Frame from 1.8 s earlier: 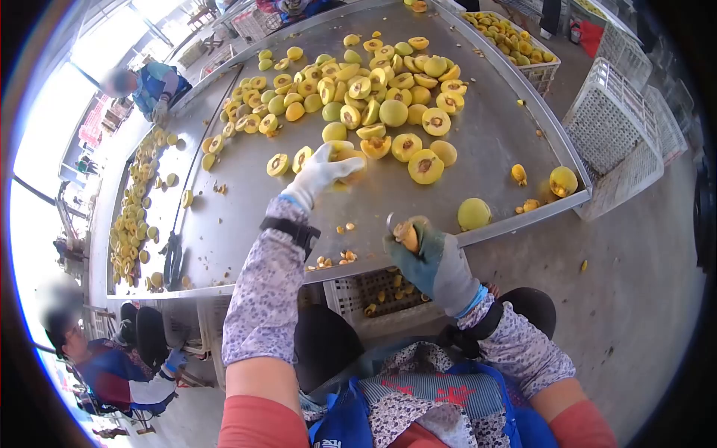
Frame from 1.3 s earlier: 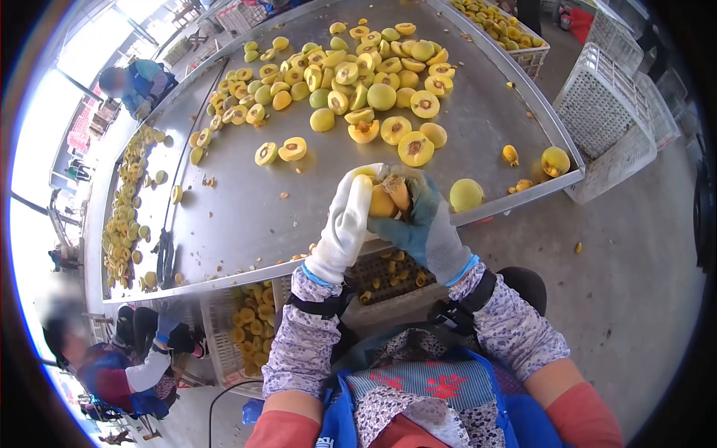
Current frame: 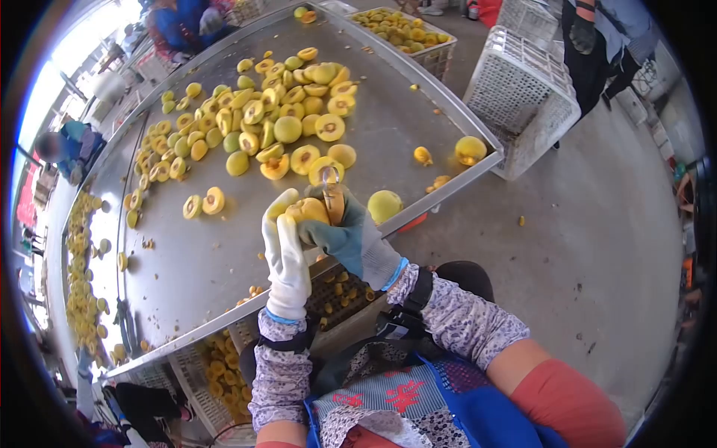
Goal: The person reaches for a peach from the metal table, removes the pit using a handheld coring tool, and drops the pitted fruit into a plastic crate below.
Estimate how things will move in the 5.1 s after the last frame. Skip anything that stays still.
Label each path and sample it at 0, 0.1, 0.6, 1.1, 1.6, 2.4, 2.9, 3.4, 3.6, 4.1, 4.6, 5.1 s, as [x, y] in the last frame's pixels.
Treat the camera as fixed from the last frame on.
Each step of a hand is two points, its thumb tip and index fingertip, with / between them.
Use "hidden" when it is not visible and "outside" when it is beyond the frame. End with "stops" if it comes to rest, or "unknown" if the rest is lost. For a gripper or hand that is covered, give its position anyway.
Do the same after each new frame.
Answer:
coring tool with wooden handle: [333, 196] [356, 176] [442, 131] [352, 259] [344, 257] [288, 269] [284, 274] [290, 279] [291, 285] [289, 293] [302, 303] [320, 306]
orange-skinned peach: [310, 214] [331, 195] [402, 150] [441, 127] stops
large yellow peach half: [325, 171] [325, 171] [325, 171] [335, 178] [303, 233] [266, 269] [268, 269] [273, 271] [281, 270] [285, 272] [300, 275] [199, 306]
left hand: [284, 220]/[289, 197] [289, 217]/[287, 192] [246, 230]/[239, 212] [343, 190]/[338, 163] [315, 234]/[312, 216] [259, 261]/[258, 247] [260, 262]/[262, 249] [237, 255]/[268, 251] [248, 251]/[277, 251] [258, 255]/[281, 253] [279, 252]/[303, 259] [169, 295]/[185, 281]
right hand: [307, 227]/[311, 195] [331, 202]/[336, 171] [446, 138]/[446, 123] [346, 272]/[337, 257] [340, 275]/[341, 261] [286, 284]/[287, 272] [279, 283]/[282, 290] [284, 287]/[292, 305] [284, 287]/[293, 309] [282, 290]/[306, 325] [294, 290]/[319, 327] [321, 323]/[330, 303]

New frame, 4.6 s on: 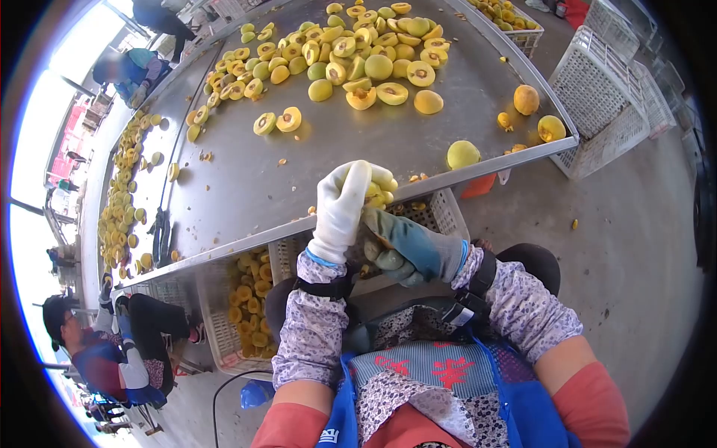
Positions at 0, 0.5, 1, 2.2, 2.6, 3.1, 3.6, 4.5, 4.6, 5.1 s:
coring tool with wooden handle: [371, 223] [379, 240] [368, 214] [371, 183] [370, 189] [368, 208] [363, 207] [398, 229] [396, 229] [398, 217]
large yellow peach half: [374, 195] [252, 211] hidden hidden hidden hidden hidden hidden hidden hidden
yellow peach half: [392, 93] [392, 93] [392, 93] [392, 93] [392, 93] [392, 93] [392, 93] [392, 93] [394, 93] [389, 126]
yellow peach half: [289, 119] [289, 119] [289, 119] [363, 171] [364, 173] [373, 191] [367, 189] hidden hidden hidden
left hand: [361, 164]/[382, 179] [226, 189]/[247, 180] [275, 108]/[258, 102] [350, 155]/[360, 143] [338, 149]/[363, 142] [361, 155]/[386, 175] [334, 153]/[364, 160] [373, 105]/[355, 83] [406, 95]/[387, 71] [396, 137]/[394, 124]
right hand: [367, 206]/[380, 253] [377, 256]/[389, 240] [365, 229]/[375, 214] [362, 203]/[360, 193] [360, 200]/[358, 206] [370, 214]/[375, 245] [365, 214]/[372, 251] [402, 237]/[415, 236] [402, 237]/[412, 236] [399, 232]/[409, 223]

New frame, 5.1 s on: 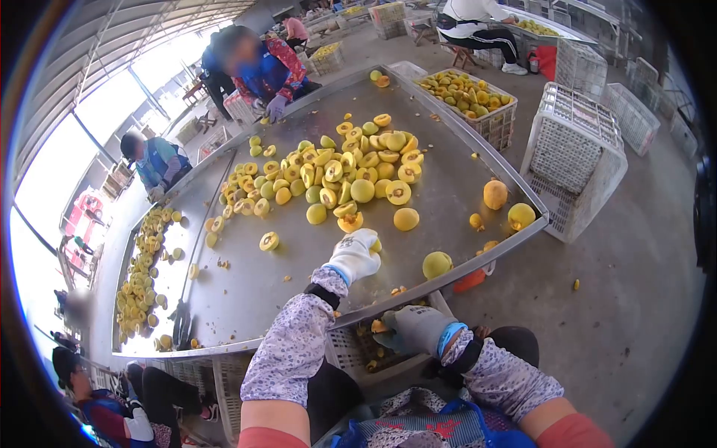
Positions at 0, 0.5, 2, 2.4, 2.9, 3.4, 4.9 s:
coring tool with wooden handle: [379, 325] [383, 273] [346, 313] [368, 335] [355, 315] [352, 305] [323, 325]
yellow peach half: [374, 244] [351, 285] [347, 303] [287, 307] hidden hidden hidden
yellow-green peach half: [316, 213] [316, 213] [316, 213] [316, 213] [316, 213] [312, 219] [312, 307]
left hand: [376, 257]/[376, 244] [359, 289]/[356, 254] [343, 275]/[364, 292] [265, 286]/[283, 285] [305, 248]/[290, 222] [321, 234]/[320, 221] [301, 298]/[314, 290]
right hand: [379, 337]/[390, 328] [365, 284]/[364, 283] [348, 309]/[358, 343] [365, 342]/[378, 341] [353, 327]/[366, 322] [348, 315]/[353, 311] [316, 329]/[310, 342]

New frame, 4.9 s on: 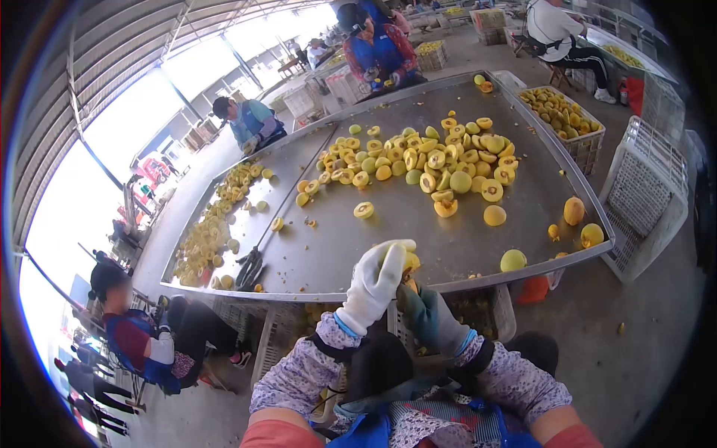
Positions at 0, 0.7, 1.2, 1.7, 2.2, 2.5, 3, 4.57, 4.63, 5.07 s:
coring tool with wooden handle: [410, 284] [423, 278] [417, 279] [427, 286] [434, 289] [429, 288] [429, 294] [474, 268] [475, 267] [463, 258]
yellow-green peach half: [408, 264] [416, 264] [410, 267] [428, 271] [436, 273] [433, 275] [434, 283] hidden hidden hidden
yellow peach half: [427, 183] [427, 183] [427, 183] [427, 183] [427, 183] [427, 183] [427, 183] [427, 183] [427, 183] [406, 224]
green-skinned peach half: [413, 177] [413, 177] [413, 177] [413, 177] [413, 177] [413, 177] [413, 177] hidden hidden [392, 245]
left hand: [403, 252]/[412, 251] [400, 236]/[429, 253] [401, 241]/[427, 250] [420, 244]/[442, 259] [430, 244]/[450, 262] [432, 248]/[450, 274] [429, 249]/[447, 276] [438, 188]/[437, 172] [434, 189]/[435, 172] [415, 231]/[409, 221]
right hand: [404, 286]/[393, 299] [417, 281]/[415, 295] [420, 283]/[417, 308] [426, 291]/[422, 316] [431, 285]/[428, 311] [435, 288]/[429, 313] [434, 296]/[431, 324] [469, 274]/[475, 273] [471, 272]/[475, 272] [460, 266]/[465, 267]

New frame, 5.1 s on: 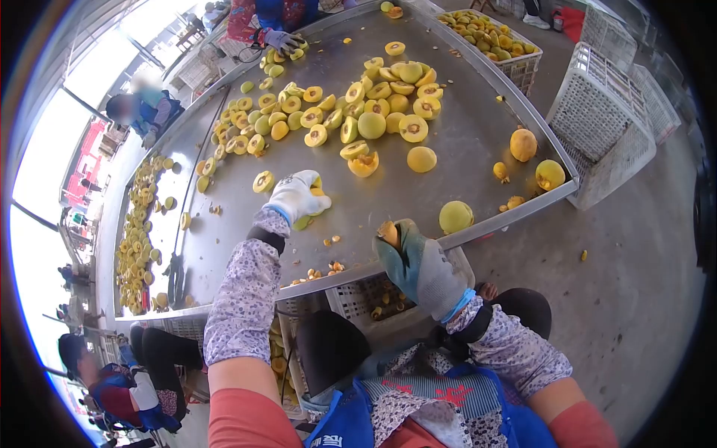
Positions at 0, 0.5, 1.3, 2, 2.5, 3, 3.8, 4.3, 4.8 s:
coring tool with wooden handle: [388, 233] [364, 233] [383, 248] [378, 269] [368, 270] [374, 285] [373, 258] [416, 229] [447, 214]
yellow peach half: [315, 187] [345, 210] [371, 219] [370, 230] [368, 239] [301, 221] hidden hidden hidden
green-skinned peach half: [301, 221] [304, 237] [304, 237] [304, 237] [304, 237] [317, 236] [337, 236] [423, 210] [423, 210]
left hand: [324, 199]/[315, 186] [326, 202]/[339, 186] [362, 214]/[382, 210] [359, 216]/[388, 235] [354, 220]/[384, 246] [263, 215]/[290, 213] [322, 227]/[310, 210] [383, 204]/[375, 184] [261, 355]/[261, 325]
right hand: [385, 246]/[393, 243] [363, 255]/[367, 241] [373, 264]/[372, 261] [368, 278]/[373, 302] [367, 278]/[374, 308] [365, 294]/[376, 324] [367, 263]/[368, 282] [404, 240]/[399, 249] [438, 211]/[422, 229]

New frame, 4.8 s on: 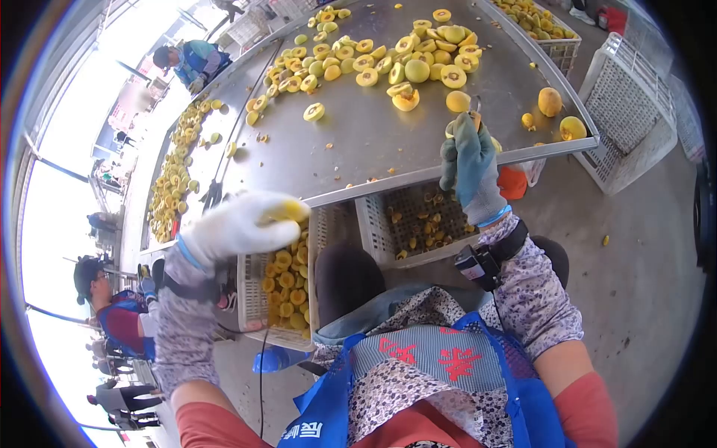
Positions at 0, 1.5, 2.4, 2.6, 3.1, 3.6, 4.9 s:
coring tool with wooden handle: [475, 119] [410, 168] [401, 210] [390, 196] [389, 169] [387, 162] [393, 180]
pale yellow peach half: [314, 112] [314, 112] [314, 112] [314, 112] [308, 108] [338, 120] [377, 153]
green-skinned peach half: [453, 129] [400, 143] [288, 175] [261, 228] hidden hidden hidden
left hand: [295, 221]/[301, 200] [385, 133]/[402, 127] [275, 155]/[292, 153] [259, 183]/[256, 181] [318, 107]/[309, 102] [348, 122]/[343, 120] [356, 136]/[375, 142]
right hand: [468, 114]/[454, 131] [397, 171]/[401, 178] [394, 216]/[408, 232] [387, 201]/[394, 228] [389, 172]/[391, 198] [383, 173]/[382, 186] [382, 183]/[377, 183]

